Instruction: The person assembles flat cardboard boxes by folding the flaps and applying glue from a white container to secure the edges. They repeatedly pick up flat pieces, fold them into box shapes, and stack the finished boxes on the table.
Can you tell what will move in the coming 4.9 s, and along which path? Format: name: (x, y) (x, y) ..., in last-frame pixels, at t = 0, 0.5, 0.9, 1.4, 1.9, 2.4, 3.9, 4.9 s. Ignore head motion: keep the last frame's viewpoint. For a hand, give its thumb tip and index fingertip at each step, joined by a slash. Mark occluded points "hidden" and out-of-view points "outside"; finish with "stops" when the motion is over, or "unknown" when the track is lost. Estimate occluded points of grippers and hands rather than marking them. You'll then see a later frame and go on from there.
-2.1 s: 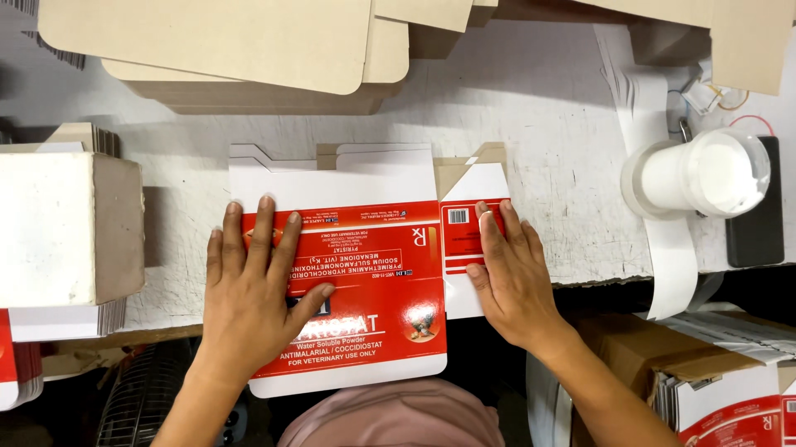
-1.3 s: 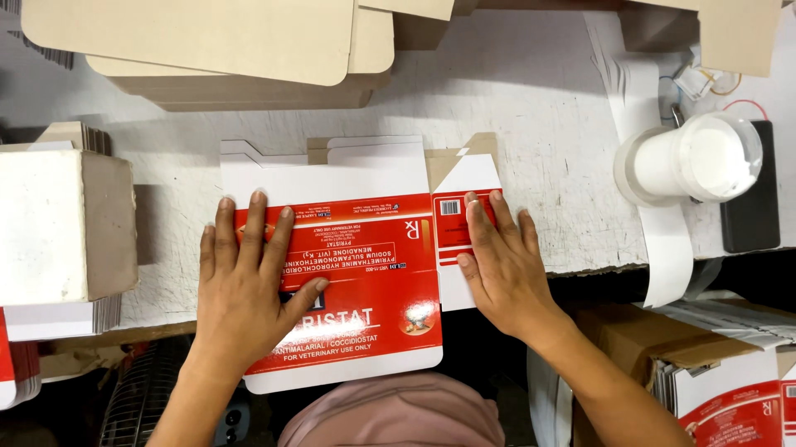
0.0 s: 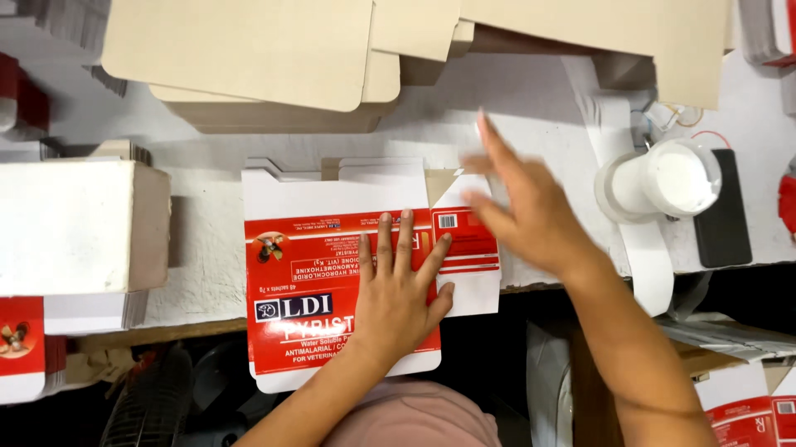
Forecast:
red and white Pyristat carton: (348, 37) outside (336, 9) (275, 287) (289, 262) (387, 300) (382, 272) (392, 270)
left hand: (450, 285)/(446, 235) (448, 281)/(442, 230) (449, 280)/(443, 230) (447, 273)/(440, 249) (413, 275)/(407, 262) (336, 306)/(320, 252) (451, 284)/(449, 238) (444, 283)/(447, 240)
right hand: (466, 198)/(483, 122) (440, 9)/(433, 1) outside (400, 313)/(373, 286) (437, 257)/(457, 205) (436, 258)/(476, 192) (517, 242)/(549, 179) (677, 217)/(685, 198)

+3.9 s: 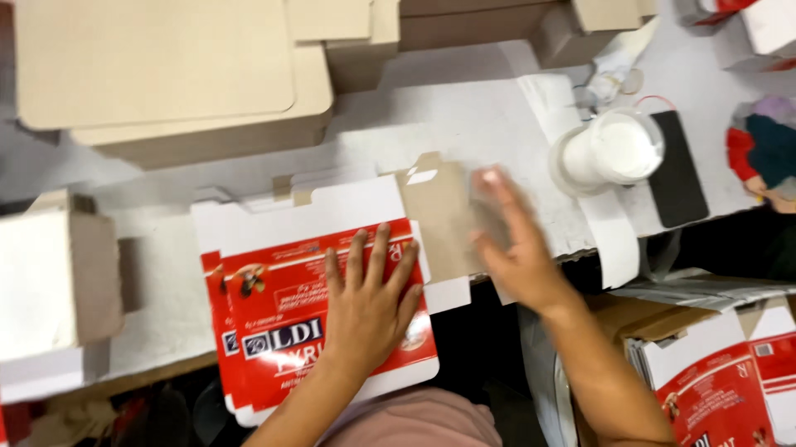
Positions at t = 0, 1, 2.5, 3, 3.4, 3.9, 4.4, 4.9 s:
red and white Pyristat carton: (348, 286) (358, 282) (341, 286) (339, 284) (339, 283) (340, 284) (339, 282) (330, 286)
left hand: (419, 286)/(410, 241) (412, 286)/(408, 243) (401, 288)/(390, 241) stops
right hand: (475, 234)/(494, 169) (620, 185)/(625, 166) (438, 249)/(416, 234) (447, 253)/(416, 234) (453, 287)/(423, 270) (454, 280)/(424, 260) (502, 232)/(501, 200) (479, 276)/(472, 206)

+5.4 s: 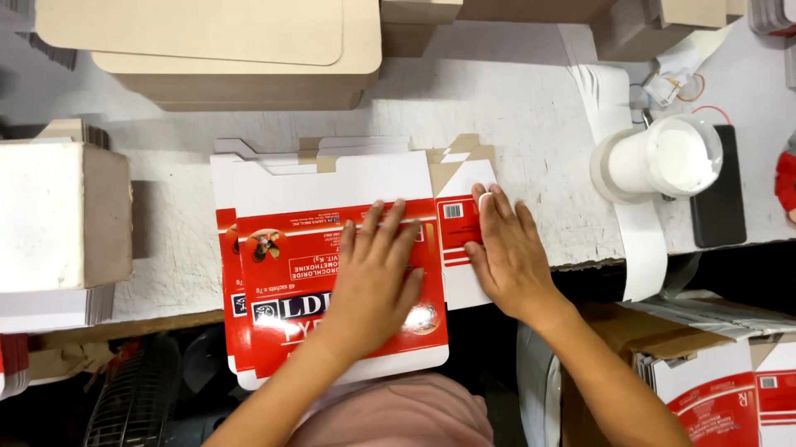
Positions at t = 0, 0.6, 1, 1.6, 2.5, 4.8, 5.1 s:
red and white Pyristat carton: (298, 27) (298, 27) (298, 27) (298, 27) outside (349, 259) (354, 264)
left hand: (417, 275)/(410, 223) (305, 292)/(266, 235) (431, 277)/(433, 226) (440, 272)/(438, 222) (438, 271)/(434, 221) outside/(302, 387) (306, 297)/(271, 232)
right hand: (470, 247)/(489, 192) (459, 248)/(476, 196) (454, 249)/(472, 197) (267, 63)/outside outside (461, 257)/(483, 200) (463, 261)/(491, 201)

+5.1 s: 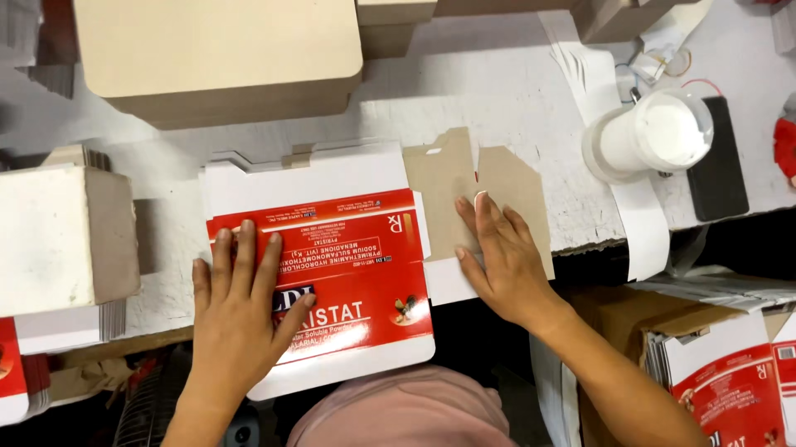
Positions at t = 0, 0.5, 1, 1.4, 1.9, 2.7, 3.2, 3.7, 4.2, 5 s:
red and white Pyristat carton: (354, 261) (352, 264) (350, 268) (351, 268) (350, 267) (350, 267) (341, 269) stops
red and white Pyristat carton: (305, 35) (305, 35) (305, 35) (305, 35) (305, 35) (305, 35) (305, 35) (305, 35) (305, 35) outside
left hand: (312, 298)/(272, 237) (311, 301)/(273, 240) (313, 305)/(276, 246) (313, 304)/(275, 244) (313, 303)/(275, 245) (312, 301)/(275, 245) (313, 303)/(274, 247) (386, 281)/(368, 225) (435, 271)/(423, 219) (435, 270)/(426, 214)
right hand: (462, 252)/(485, 191) (463, 255)/(486, 192) (449, 226)/(420, 207) (446, 225)/(422, 210) (461, 274)/(426, 255) (534, 227)/(584, 157) (446, 247)/(460, 193) (442, 249)/(453, 194) (343, 159)/(326, 57) outside

